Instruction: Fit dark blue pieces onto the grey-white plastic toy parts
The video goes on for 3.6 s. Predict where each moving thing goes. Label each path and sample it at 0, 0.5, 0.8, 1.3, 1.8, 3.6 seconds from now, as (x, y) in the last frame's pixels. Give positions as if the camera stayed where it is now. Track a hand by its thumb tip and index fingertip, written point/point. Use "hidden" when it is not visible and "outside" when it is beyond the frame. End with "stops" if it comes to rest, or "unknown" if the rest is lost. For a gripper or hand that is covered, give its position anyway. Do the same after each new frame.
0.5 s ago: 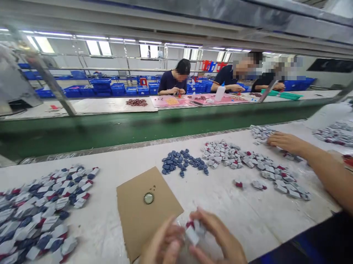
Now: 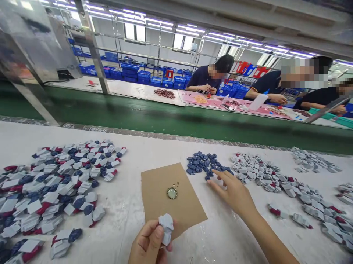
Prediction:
grey-white toy part: (180, 236) (144, 231) (149, 229) (149, 232) (147, 235) (153, 244)
small dark blue piece: hidden (213, 174) (198, 176) (177, 189) (177, 188) (163, 234)
right hand: (211, 178)/(212, 171) (215, 177)/(216, 177) (197, 179)/(192, 174) (178, 191)/(171, 187) (177, 191)/(171, 187) (162, 238)/(156, 246)

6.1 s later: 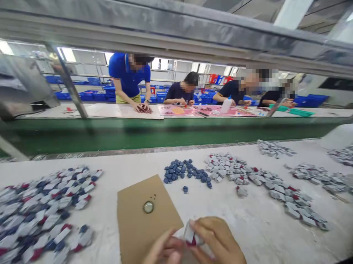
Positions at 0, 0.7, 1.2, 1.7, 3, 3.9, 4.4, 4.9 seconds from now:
grey-white toy part with red tip: (191, 233) (145, 249) (103, 263) (100, 256) (96, 262) hidden hidden outside
small dark blue piece: (185, 189) (185, 191) (165, 207) (165, 201) (147, 208) (114, 262) (113, 263) outside
right hand: (194, 242)/(188, 223) (182, 193)/(182, 192) (163, 206)/(163, 211) (160, 204)/(161, 200) (153, 207)/(145, 207) (115, 262)/(104, 255) outside/(99, 260) outside

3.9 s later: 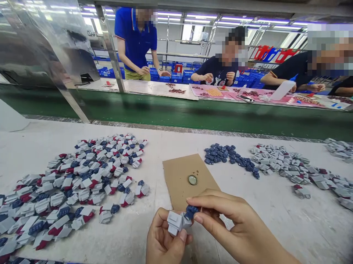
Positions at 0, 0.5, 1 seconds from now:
right hand: (195, 212)/(182, 204) (197, 215)/(183, 206) (194, 220)/(182, 219)

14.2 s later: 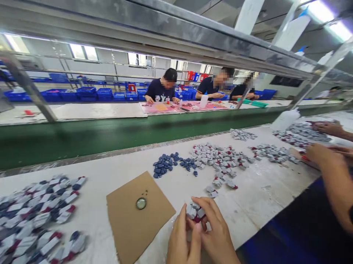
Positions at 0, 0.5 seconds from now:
grey-white toy part with red tip: (192, 212) (200, 207)
grey-white toy part: (201, 213) (214, 204)
left hand: (193, 221)/(186, 206) (196, 213)/(194, 195)
right hand: (192, 216)/(192, 201) (213, 209)/(211, 198)

